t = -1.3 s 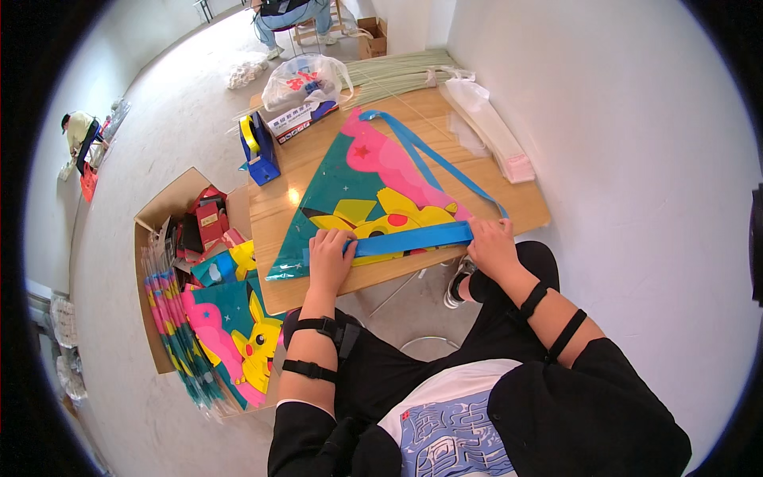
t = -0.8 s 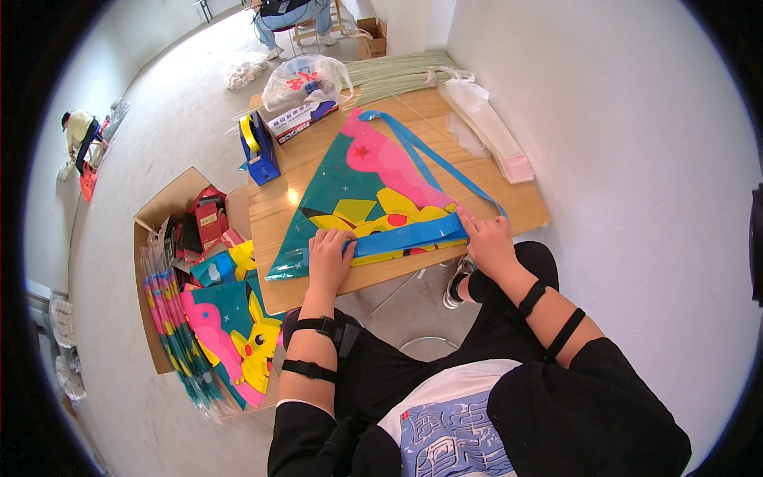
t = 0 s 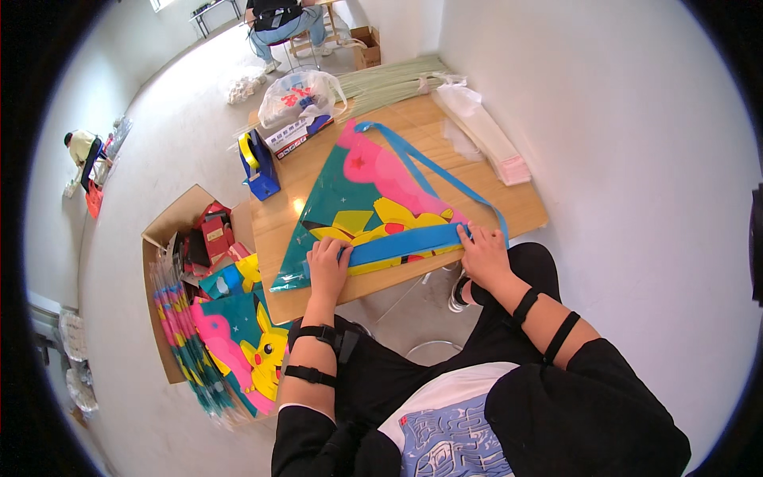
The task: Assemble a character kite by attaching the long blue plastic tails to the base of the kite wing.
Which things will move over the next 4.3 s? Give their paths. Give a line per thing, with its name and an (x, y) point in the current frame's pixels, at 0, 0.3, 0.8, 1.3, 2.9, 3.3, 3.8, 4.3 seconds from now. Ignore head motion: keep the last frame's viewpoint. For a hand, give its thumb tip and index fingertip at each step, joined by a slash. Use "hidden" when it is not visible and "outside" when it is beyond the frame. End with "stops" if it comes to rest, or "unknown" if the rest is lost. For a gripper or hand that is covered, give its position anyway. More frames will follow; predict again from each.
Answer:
left hand: (350, 250)/(347, 247) (346, 249)/(343, 246) (346, 248)/(342, 247) (343, 250)/(340, 247) (419, 256)/(425, 240) (418, 255)/(426, 240) (421, 255)/(422, 237) (384, 273)/(374, 245)
right hand: (468, 252)/(463, 227) (465, 252)/(461, 228) (463, 252)/(459, 228) (462, 252)/(459, 228) (461, 256)/(462, 228) (458, 249)/(460, 220) (443, 270)/(448, 231) (445, 272)/(445, 233)

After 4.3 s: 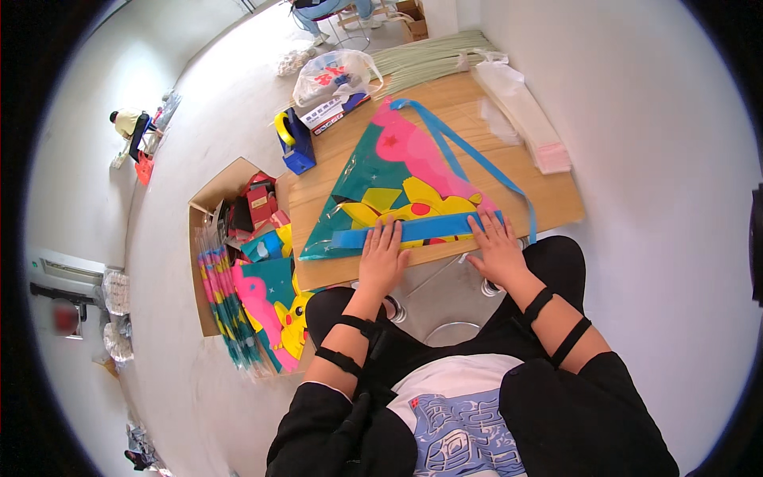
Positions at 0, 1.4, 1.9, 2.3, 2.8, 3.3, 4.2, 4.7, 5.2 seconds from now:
left hand: (408, 251)/(400, 223) (371, 253)/(370, 235) (376, 244)/(376, 231) (370, 235)/(368, 222) (369, 219)/(363, 213) (365, 216)/(359, 213) (389, 229)/(373, 205) (389, 227)/(371, 207) (387, 232)/(374, 211)
right hand: (470, 257)/(473, 217) (478, 243)/(476, 217) (477, 234)/(478, 224) (480, 209)/(481, 204) (478, 198)/(484, 196) (475, 199)/(481, 188) (444, 223)/(442, 190) (448, 223)/(443, 189) (455, 224)/(446, 190)

